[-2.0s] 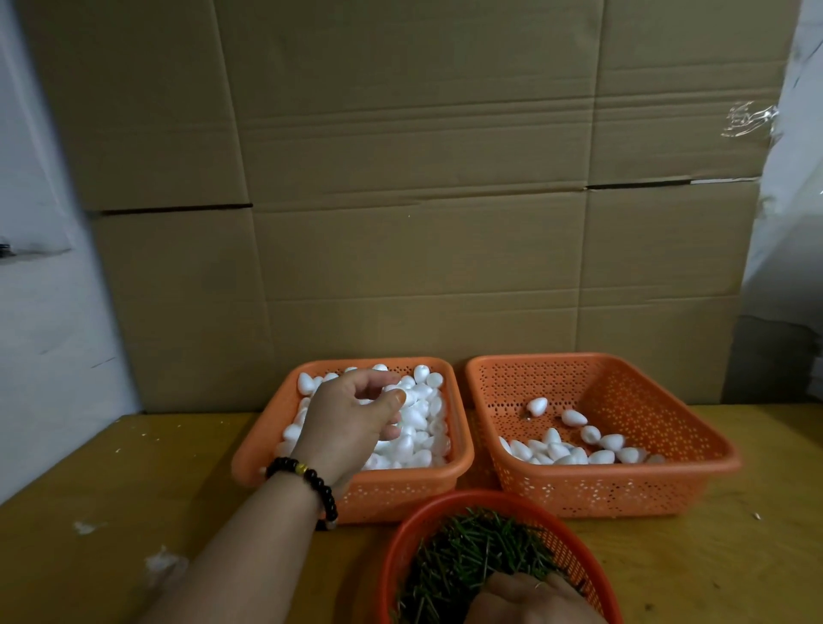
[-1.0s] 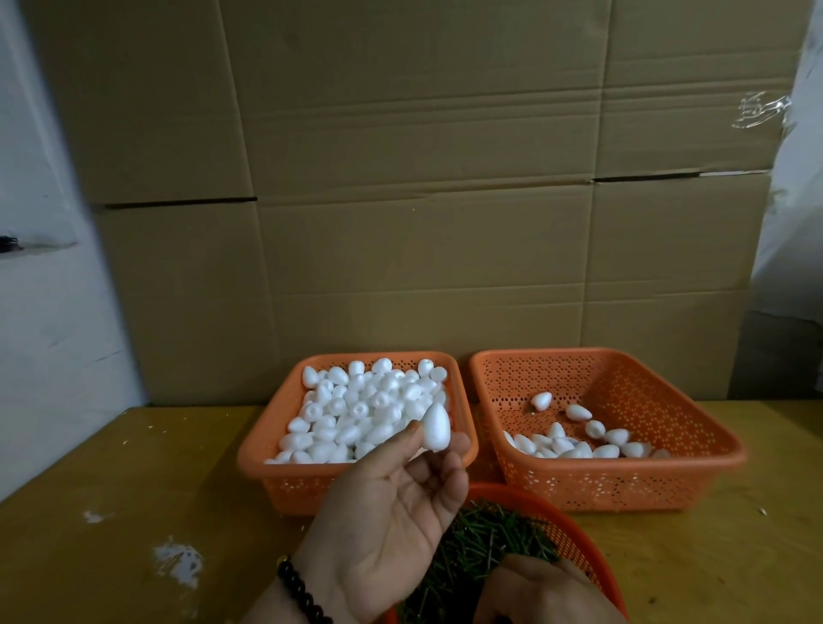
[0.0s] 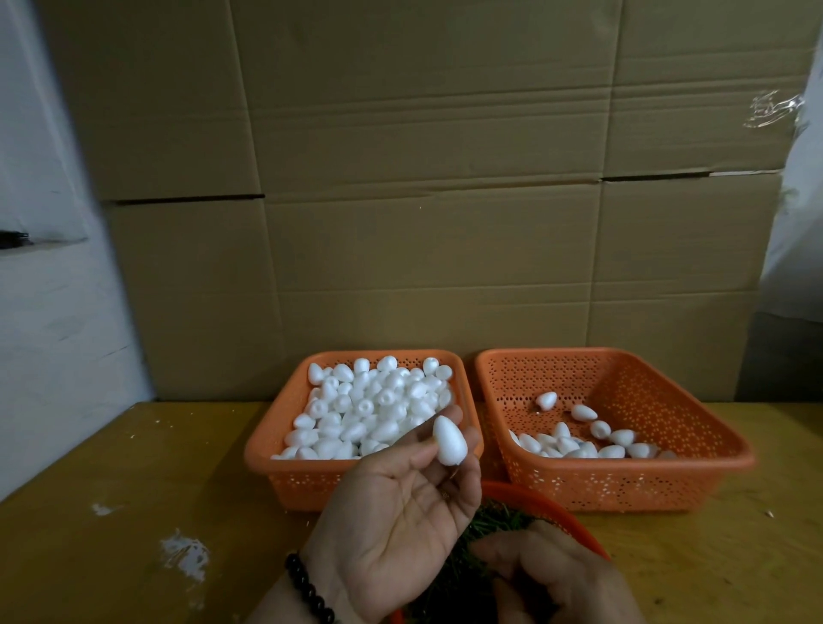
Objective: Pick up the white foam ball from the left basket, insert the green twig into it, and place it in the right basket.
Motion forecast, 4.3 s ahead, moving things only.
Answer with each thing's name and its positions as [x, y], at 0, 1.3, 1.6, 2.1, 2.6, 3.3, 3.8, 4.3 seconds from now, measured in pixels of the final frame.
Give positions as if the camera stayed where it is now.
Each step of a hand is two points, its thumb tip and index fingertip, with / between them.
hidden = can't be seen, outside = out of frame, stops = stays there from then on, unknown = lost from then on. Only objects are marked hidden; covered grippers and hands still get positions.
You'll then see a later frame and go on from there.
white foam ball: [450, 441] [455, 435] [456, 447] [478, 474] [492, 484] [501, 494] [501, 494] [480, 462]
green twig: hidden hidden hidden [515, 504] [521, 492] [525, 499] [525, 501] [493, 461]
left hand: [453, 450]/[478, 418] [461, 442]/[486, 423] [461, 451]/[489, 451] [487, 496]/[496, 464] [507, 509]/[512, 473] [518, 528]/[522, 484] [519, 530]/[522, 488] [486, 485]/[502, 447]
right hand: outside/[458, 581] [502, 571]/[487, 560] [511, 560]/[503, 537] [520, 529]/[512, 496] [522, 522]/[521, 503] [521, 538]/[517, 503] [518, 534]/[516, 500] [513, 556]/[520, 485]

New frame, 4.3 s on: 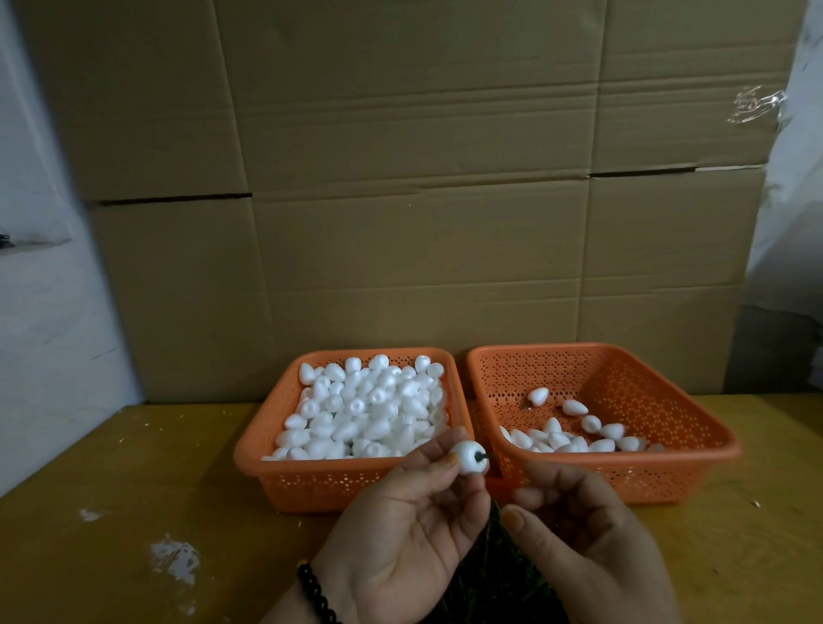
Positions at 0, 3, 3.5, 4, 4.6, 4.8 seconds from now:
white foam ball: hidden hidden [422, 429] [458, 432] [448, 411] [454, 417]
left hand: [475, 481]/[492, 443] [379, 417]/[379, 415] [440, 443]/[436, 413] [475, 452]/[476, 401] [451, 422]/[462, 372] [458, 429]/[469, 382]

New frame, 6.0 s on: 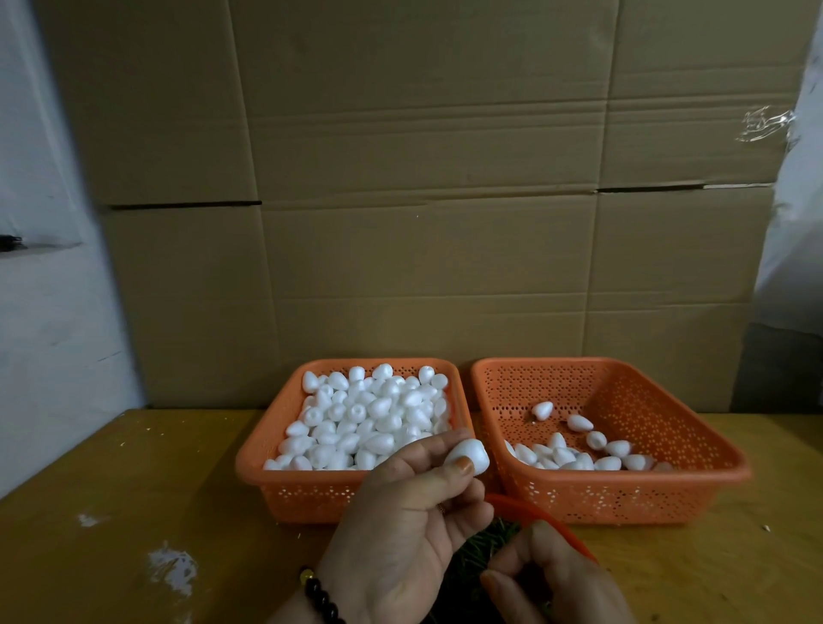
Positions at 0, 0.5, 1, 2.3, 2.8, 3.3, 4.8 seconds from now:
white foam ball: [468, 457] [464, 455] [458, 458] [468, 460] [475, 467] [485, 477] [500, 494]
left hand: [485, 480]/[494, 445] [458, 437]/[490, 453] [446, 414]/[484, 489] [484, 487]/[505, 442] [485, 479]/[515, 464] [501, 495]/[514, 465] [525, 527]/[528, 492]
right hand: [475, 605]/[488, 579] [478, 608]/[493, 587] [479, 607]/[498, 611] [491, 560]/[511, 559] [528, 524]/[527, 496] unknown

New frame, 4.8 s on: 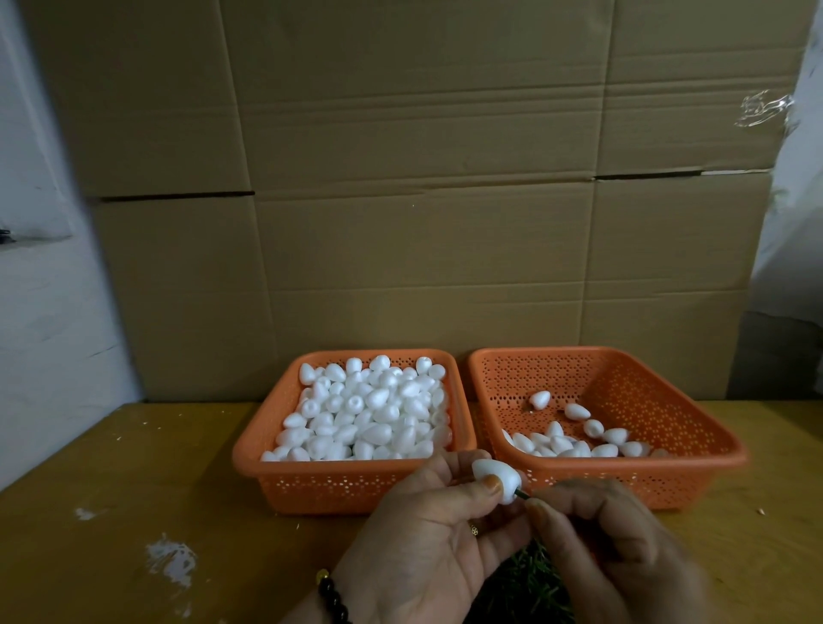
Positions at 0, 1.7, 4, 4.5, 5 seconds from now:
left hand: [522, 513]/[526, 478] [451, 397]/[472, 392] [471, 484]/[475, 423] [474, 456]/[470, 427] [480, 487]/[487, 442]
right hand: [531, 511]/[524, 499] [386, 513]/[376, 511] unknown

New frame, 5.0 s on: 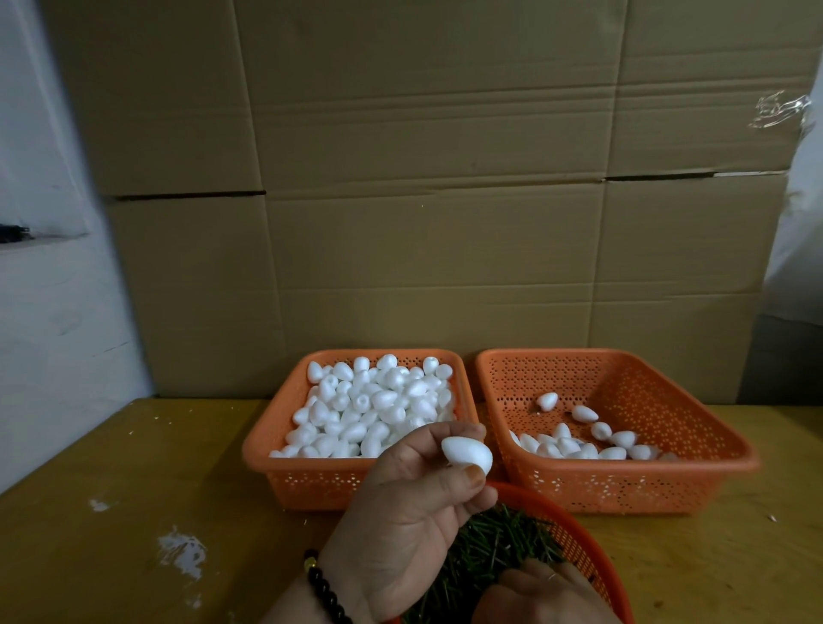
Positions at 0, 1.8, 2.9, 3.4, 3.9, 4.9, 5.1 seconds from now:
white foam ball: [468, 454] [472, 456] [472, 458] [488, 477] [494, 483] [508, 495] [509, 495]
green twig: hidden hidden [495, 549] [517, 509] [525, 502] [529, 514] [529, 514]
left hand: [488, 487]/[494, 442] [499, 488]/[481, 448] [498, 486]/[500, 427] [495, 493]/[504, 463] [507, 511]/[501, 470] [522, 530]/[511, 483] [522, 532]/[509, 480]

